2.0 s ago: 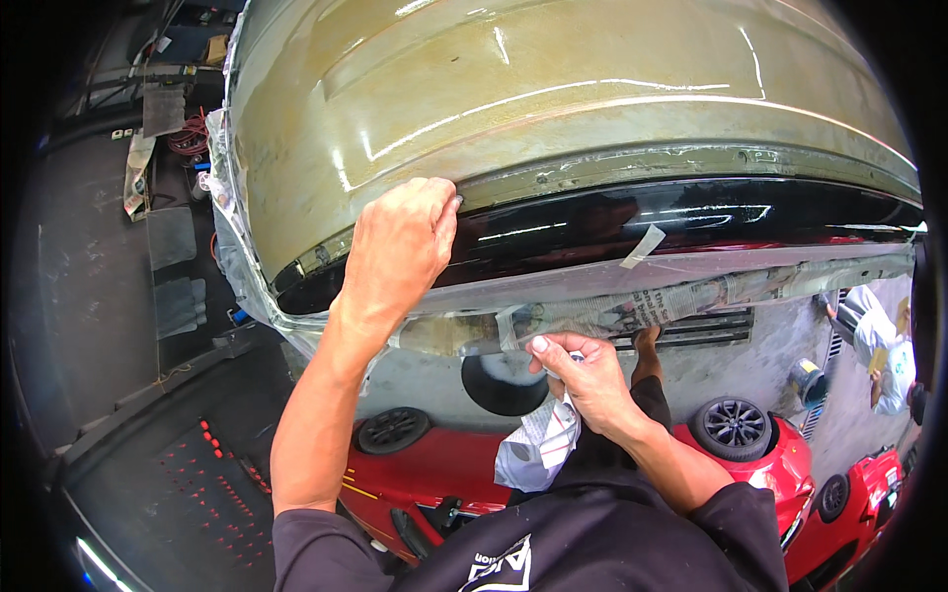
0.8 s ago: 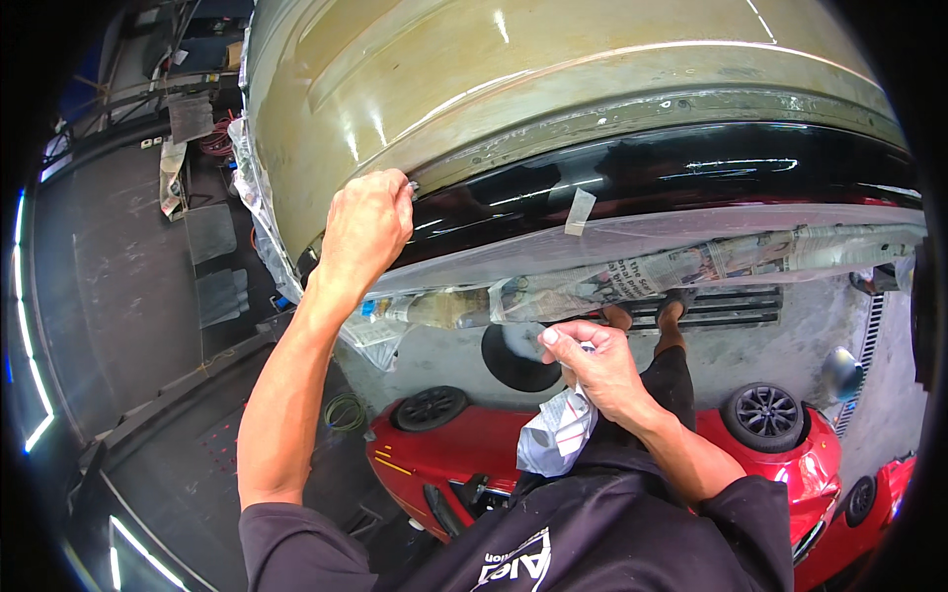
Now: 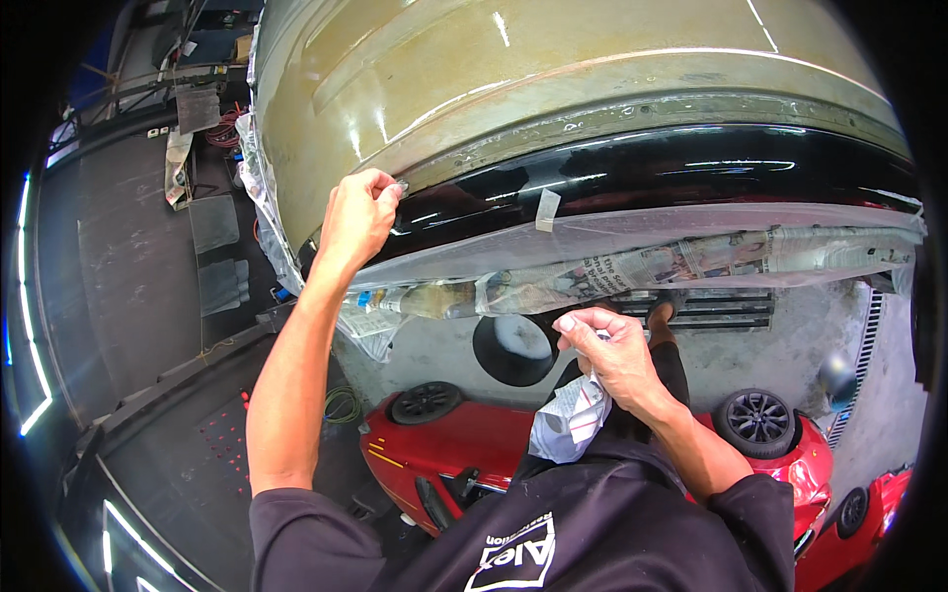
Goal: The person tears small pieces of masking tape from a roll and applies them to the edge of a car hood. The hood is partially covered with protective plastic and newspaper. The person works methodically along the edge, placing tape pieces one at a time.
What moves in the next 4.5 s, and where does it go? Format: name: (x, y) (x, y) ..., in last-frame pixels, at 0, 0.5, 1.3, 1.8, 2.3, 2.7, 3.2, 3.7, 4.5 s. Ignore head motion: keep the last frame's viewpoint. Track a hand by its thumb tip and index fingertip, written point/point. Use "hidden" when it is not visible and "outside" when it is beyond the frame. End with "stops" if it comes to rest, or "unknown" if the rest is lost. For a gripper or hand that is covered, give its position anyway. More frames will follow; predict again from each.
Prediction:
crumpled sheet of newspaper: (570, 419) (574, 433) (597, 428) (590, 421) (590, 410) (598, 411) (600, 434) (604, 426) (603, 409)
right hand: (564, 323)/(557, 327) (564, 340)/(557, 342) (605, 334)/(595, 337) (590, 327)/(580, 330) (586, 316)/(575, 323) (596, 320)/(584, 329) (608, 340)/(598, 348) (610, 333)/(602, 342) (600, 320)/(590, 329)

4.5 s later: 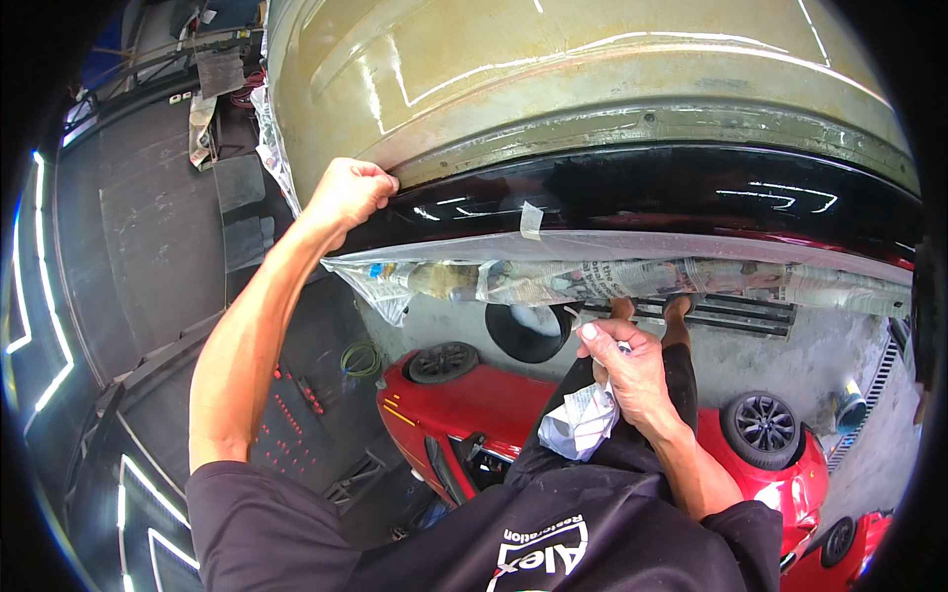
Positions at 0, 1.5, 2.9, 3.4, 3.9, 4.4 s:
small folded piece of printed paper: hidden hidden (518, 405) (546, 400) (549, 423) (568, 425)
crumpled sheet of newspaper: (579, 420) (593, 437) (525, 477) (544, 495) (547, 509) (561, 513)
left hand: (394, 183)/(394, 193) (394, 177)/(389, 178) (505, 424)/(513, 392) (532, 424)/(535, 413) (525, 423)/(549, 423) (546, 429)/(569, 427)
right hand: (588, 331)/(580, 335) (621, 355)/(608, 344) (526, 420)/(543, 377) (540, 435)/(554, 410) (538, 466)/(540, 448) (601, 463)/(598, 428)

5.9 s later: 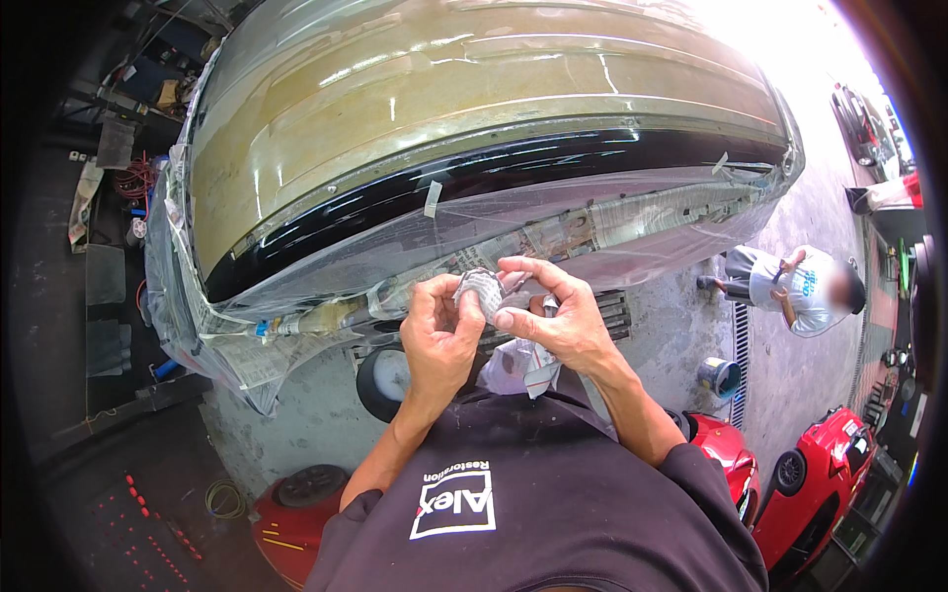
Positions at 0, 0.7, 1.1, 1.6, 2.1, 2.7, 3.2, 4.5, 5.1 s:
small folded piece of printed paper: (480, 292) (500, 307) (491, 335) (485, 319) (479, 313) (474, 307) (473, 306) (485, 300) (488, 297)
left hand: (475, 293)/(466, 284) (492, 308)/(494, 291) (474, 313)/(494, 297) (462, 307)/(474, 280) (469, 304)/(472, 282) (459, 299)/(460, 279) (462, 303)/(465, 284) (469, 295)/(473, 287) (470, 296)/(475, 294)
right hand: (499, 319)/(501, 277) (506, 298)/(497, 281) (504, 300)/(488, 300) (496, 294)/(485, 286) (492, 302)/(479, 285) (488, 304)/(480, 272) (486, 302)/(476, 293) (493, 298)/(480, 287) (487, 305)/(478, 286)

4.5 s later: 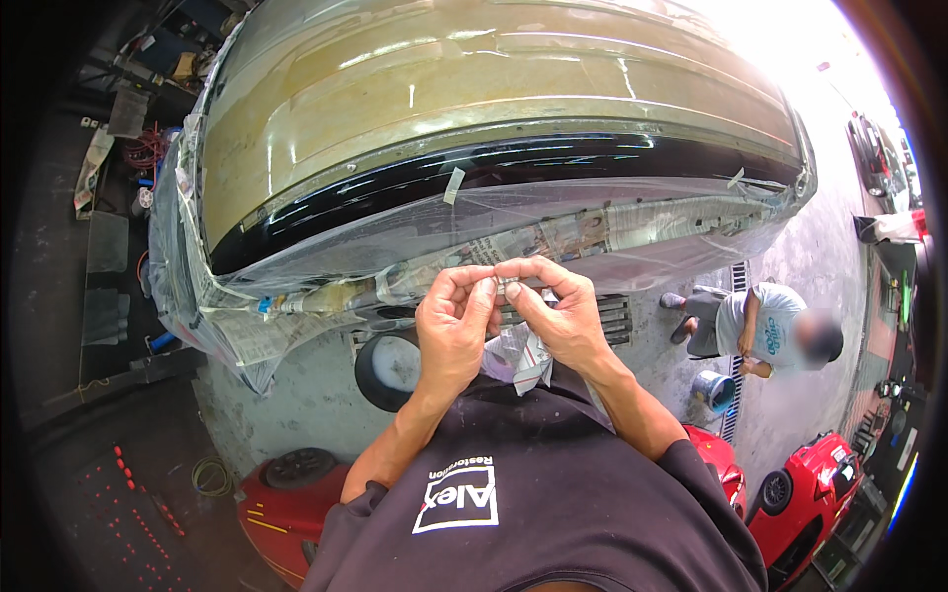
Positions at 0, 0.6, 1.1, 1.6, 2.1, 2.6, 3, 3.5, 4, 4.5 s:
small folded piece of printed paper: (502, 289) (505, 286) (497, 297) (499, 294) (502, 305) (497, 294) (488, 291) (462, 275) (437, 313) (395, 308)
crumpled sheet of newspaper: (520, 357) (520, 359) (523, 365) (526, 362) (519, 368) (509, 349) (543, 383) (503, 378) (467, 374) (430, 361)
left hand: (487, 282)/(491, 275) (487, 284)/(491, 282) (496, 299)/(490, 290) (492, 301)/(489, 296) (497, 312)/(494, 301) (492, 297)/(491, 293) (482, 303)/(476, 286) (459, 290)/(451, 276) (432, 327)/(429, 312) (391, 318)/(382, 306)
right hand: (510, 287)/(499, 275) (504, 294)/(496, 275) (512, 300)/(498, 294) (514, 304)/(502, 295) (511, 306)/(501, 297) (511, 299)/(497, 288) (494, 296)/(491, 284) (472, 289)/(465, 277) (439, 316)/(448, 317) (397, 302)/(410, 312)

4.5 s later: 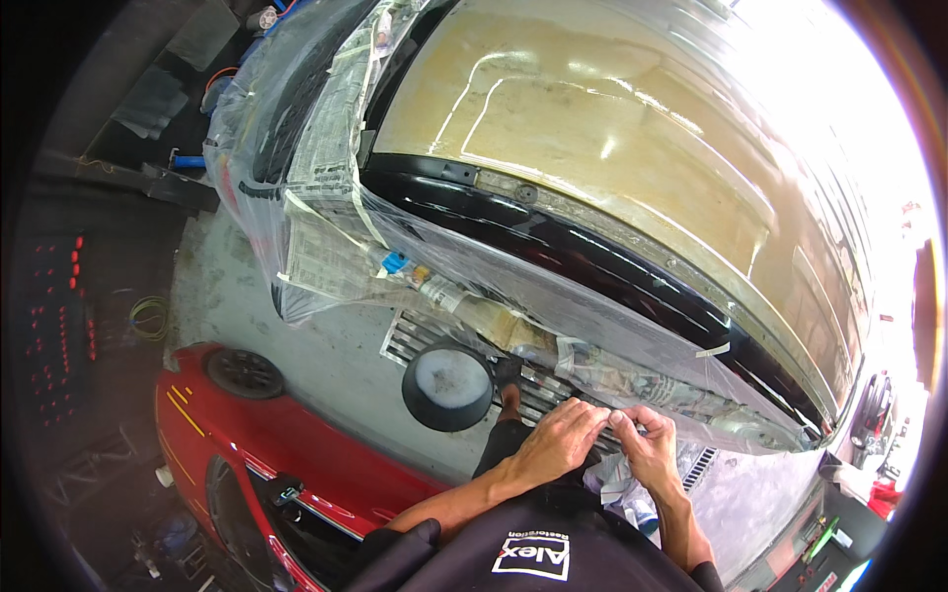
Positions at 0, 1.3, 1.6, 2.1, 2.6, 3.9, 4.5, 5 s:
small folded piece of printed paper: (609, 419) (713, 428) (753, 368) (749, 323) (745, 321) (732, 309) stops
crumpled sheet of newspaper: (622, 488) (694, 483) (711, 475) (690, 491) (695, 486) (700, 488) (696, 490) (703, 488)
left hand: (600, 426)/(605, 413) (709, 434)/(714, 424) (750, 370)/(753, 363) (749, 327)/(748, 320) (748, 321)/(745, 314) (738, 310)/(725, 308) (744, 312)/(735, 303) (732, 306)/(733, 310)
right hand: (617, 416)/(614, 426) (717, 430)/(705, 429) (737, 419)/(724, 410) (711, 438)/(695, 436) (715, 434)/(700, 434) (721, 442)/(708, 442) (717, 443)/(704, 445) (724, 443)/(712, 443)

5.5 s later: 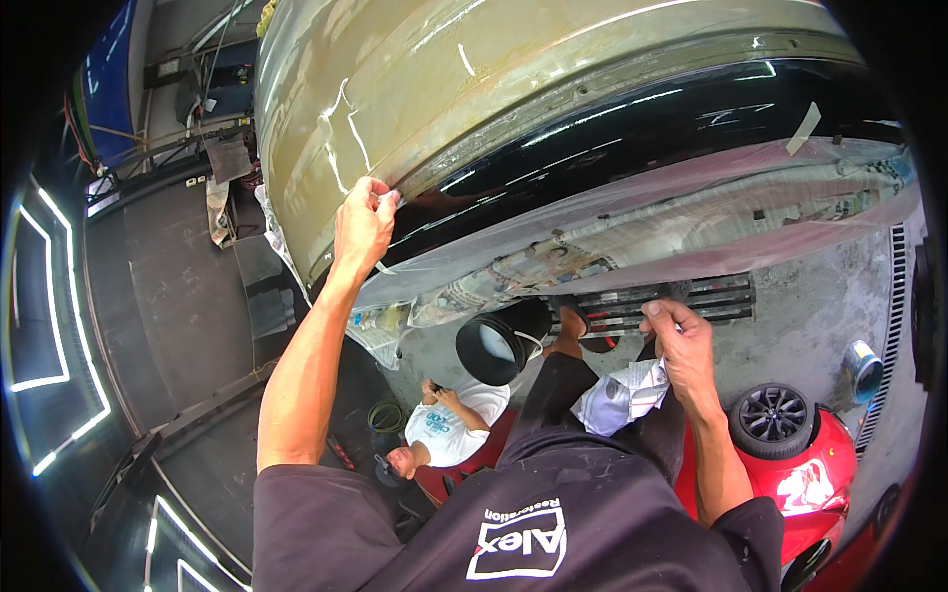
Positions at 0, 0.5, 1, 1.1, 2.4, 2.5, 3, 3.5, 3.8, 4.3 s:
small folded piece of printed paper: (396, 198) (500, 358) (463, 358) (453, 359) (474, 355) (480, 358) (482, 373) (486, 374) (485, 369) (470, 332)
crumpled sheet of newspaper: (621, 397) (621, 344) (526, 362) (498, 363) (545, 342) (546, 357) (548, 381) (539, 420) (547, 414) (517, 412)
left hand: (394, 194)/(385, 199) (477, 346)/(485, 352) (456, 364)/(468, 352) (447, 361)/(460, 349) (476, 365)/(474, 351) (480, 367)/(476, 354) (483, 380)/(490, 373) (486, 379)/(490, 371) (483, 374)/(487, 364) (458, 341)/(457, 332)
right hand: (652, 306)/(644, 310) (522, 371)/(510, 332) (472, 367)/(467, 355) (456, 367)/(454, 358) (478, 360)/(481, 353) (477, 361)/(484, 354) (481, 382)/(480, 373) (486, 376)/(489, 371) (481, 375)/(488, 365) (471, 329)/(476, 337)

